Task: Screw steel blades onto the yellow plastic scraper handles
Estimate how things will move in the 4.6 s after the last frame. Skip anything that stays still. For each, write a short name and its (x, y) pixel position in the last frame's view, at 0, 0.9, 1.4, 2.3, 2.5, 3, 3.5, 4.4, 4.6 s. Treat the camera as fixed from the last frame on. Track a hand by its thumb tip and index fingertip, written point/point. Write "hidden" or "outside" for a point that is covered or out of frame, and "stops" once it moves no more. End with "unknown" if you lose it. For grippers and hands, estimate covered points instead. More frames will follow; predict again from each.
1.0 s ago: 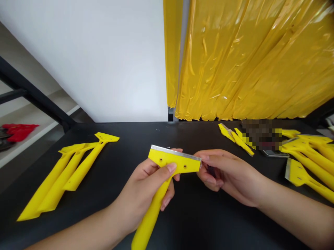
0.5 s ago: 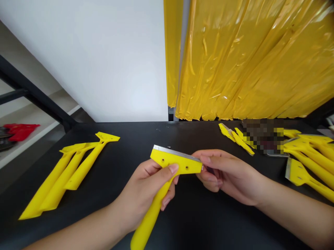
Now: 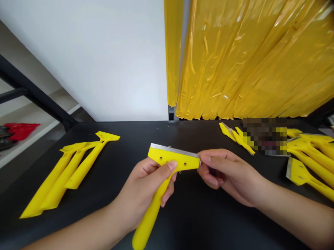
yellow scraper with steel blade: (162, 187) (156, 183) (151, 174) (151, 175) (151, 176) (151, 176) (152, 176) (157, 188) (157, 190)
small screwdriver with dark red handle: (211, 170) (211, 153) (211, 146) (200, 161) (200, 161) (205, 160) (207, 158) (215, 163) (212, 164)
left hand: (178, 160)/(175, 180) (169, 153)/(170, 176) (163, 146)/(162, 162) (165, 146)/(164, 162) (166, 146)/(165, 162) (165, 147)/(164, 162) (166, 147)/(164, 162) (178, 160)/(172, 177) (179, 161)/(173, 178)
right hand: (201, 156)/(213, 180) (203, 156)/(196, 158) (203, 151)/(201, 148) (200, 161)/(195, 157) (200, 162)/(194, 157) (206, 162)/(198, 157) (208, 155)/(200, 150) (222, 162)/(211, 160) (218, 162)/(207, 161)

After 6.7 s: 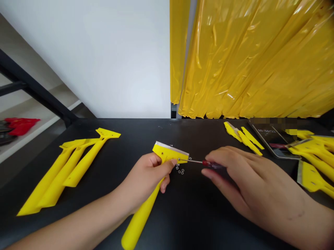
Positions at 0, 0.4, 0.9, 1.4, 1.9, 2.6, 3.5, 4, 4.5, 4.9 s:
yellow scraper with steel blade: (155, 189) (153, 188) (152, 186) (153, 186) (153, 186) (152, 185) (150, 179) (148, 174) (153, 164) (154, 162)
small screwdriver with dark red handle: (205, 163) (205, 164) (203, 165) (202, 160) (202, 160) (201, 160) (199, 160) (196, 161) (198, 159) (196, 165)
small silver screw: (178, 160) (177, 159) (176, 157) (175, 157) (175, 157) (174, 156) (172, 150) (171, 146) (173, 139) (175, 139)
left hand: (179, 160)/(169, 176) (177, 158)/(167, 177) (176, 156)/(165, 175) (176, 156)/(165, 174) (176, 156)/(166, 173) (175, 155)/(165, 173) (171, 152)/(161, 172) (169, 150)/(157, 171) (163, 140)/(164, 140) (161, 138)/(164, 141)
right hand: (210, 172)/(209, 169) (208, 170)/(218, 174) (204, 170)/(211, 172) (208, 166)/(203, 162) (205, 164)/(208, 163) (205, 166)/(208, 164) (199, 156)/(201, 176) (197, 165)/(201, 180) (196, 161)/(190, 159) (196, 164)/(195, 168)

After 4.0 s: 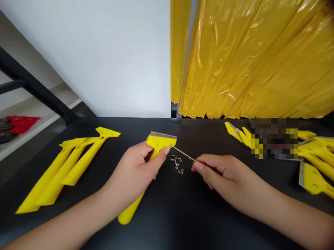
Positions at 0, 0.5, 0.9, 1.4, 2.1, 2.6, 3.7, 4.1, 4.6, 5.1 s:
yellow scraper with steel blade: (147, 174) (152, 163) (153, 161) (177, 197) (174, 192) (159, 174) (152, 159) (152, 159) (148, 155) (158, 173)
small screwdriver with dark red handle: (196, 161) (198, 159) (196, 165) (207, 155) (206, 159) (206, 148) (198, 146) (197, 146) (201, 145) (200, 146)
small silver screw: (170, 145) (173, 138) (175, 138) (209, 189) (204, 185) (189, 157) (175, 139) (175, 138) (167, 137) (183, 154)
left hand: (169, 149)/(156, 171) (162, 140)/(164, 140) (161, 137)/(163, 140) (193, 175)/(194, 185) (192, 173)/(192, 164) (174, 149)/(173, 157) (161, 136)/(158, 142) (161, 136)/(160, 142) (158, 135)/(155, 136) (171, 149)/(170, 153)
right hand: (197, 165)/(201, 180) (196, 161)/(190, 159) (196, 164)/(195, 168) (195, 160)/(196, 169) (199, 165)/(187, 168) (205, 145)/(198, 151) (200, 150)/(196, 148) (198, 149)/(194, 148) (203, 148)/(198, 145) (205, 150)/(199, 146)

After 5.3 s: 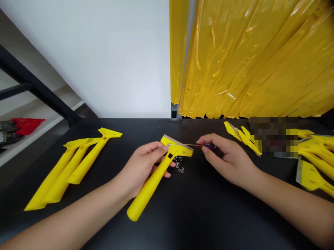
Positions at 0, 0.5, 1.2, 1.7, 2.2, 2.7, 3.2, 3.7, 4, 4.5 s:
yellow scraper with steel blade: (160, 171) (157, 171) (154, 173) (153, 172) (153, 171) (154, 172) (154, 172) (154, 173) (153, 172) (152, 171)
small screwdriver with dark red handle: (199, 145) (201, 150) (198, 155) (196, 155) (195, 151) (196, 155) (195, 155) (196, 151) (194, 151) (198, 159)
left hand: (172, 148)/(171, 152) (173, 146)/(168, 150) (170, 149)/(166, 155) (169, 148)/(165, 153) (169, 146)/(163, 151) (169, 148)/(165, 152) (170, 148)/(165, 152) (170, 147)/(165, 151) (169, 147)/(164, 152) (168, 150)/(168, 155)
right hand: (203, 149)/(198, 146) (206, 156)/(197, 149) (201, 163)/(199, 158) (198, 162)/(197, 160) (201, 157)/(199, 151) (199, 160)/(199, 161) (195, 162)/(199, 162) (196, 158)/(195, 152) (195, 156)/(193, 158) (198, 150)/(198, 170)

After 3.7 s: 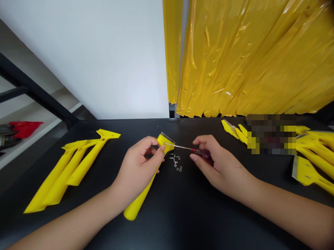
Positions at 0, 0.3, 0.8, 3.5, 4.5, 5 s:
yellow scraper with steel blade: (153, 172) (152, 172) (151, 171) (280, 175) stops
small screwdriver with dark red handle: (193, 150) (191, 150) (195, 157) (262, 96) (249, 118) (250, 123)
yellow plastic scraper handle: (92, 153) (92, 153) (92, 153) (92, 153) (121, 146) (150, 149)
right hand: (193, 157)/(192, 150) (193, 155)/(191, 157) (194, 149)/(195, 169) (256, 115)/(233, 107) (243, 128)/(239, 130) (242, 137)/(247, 140)

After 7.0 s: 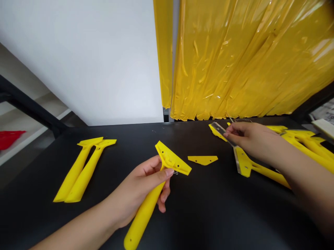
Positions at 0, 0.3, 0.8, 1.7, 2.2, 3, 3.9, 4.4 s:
small screwdriver with dark red handle: (233, 124) (199, 145) (187, 157) (208, 150) (191, 156) (184, 162) (188, 164) (186, 158)
yellow plastic scraper handle: (156, 192) (150, 201) (147, 202) (152, 193) (153, 198) (155, 204) (155, 195) (153, 192)
steel scraper blade: (224, 134) (192, 160) (177, 170) (173, 174) (178, 179) (182, 179) (179, 166) (170, 159)
yellow plastic clamp plate: (202, 160) hidden hidden (200, 159) (185, 173) (177, 181) (170, 173) (168, 167)
left hand: (175, 168)/(172, 176) (181, 177)/(183, 183) (179, 174)/(182, 179) (173, 169)/(173, 183) (179, 172)/(178, 187) (183, 180)/(180, 189) (163, 183)/(179, 152) (173, 164)/(171, 182)
right hand: (225, 135)/(229, 140) (190, 159)/(197, 165) (177, 170)/(182, 176) (205, 162)/(203, 157) (180, 169)/(180, 177) (172, 178)/(183, 180) (178, 180)/(184, 186) (180, 171)/(183, 178)

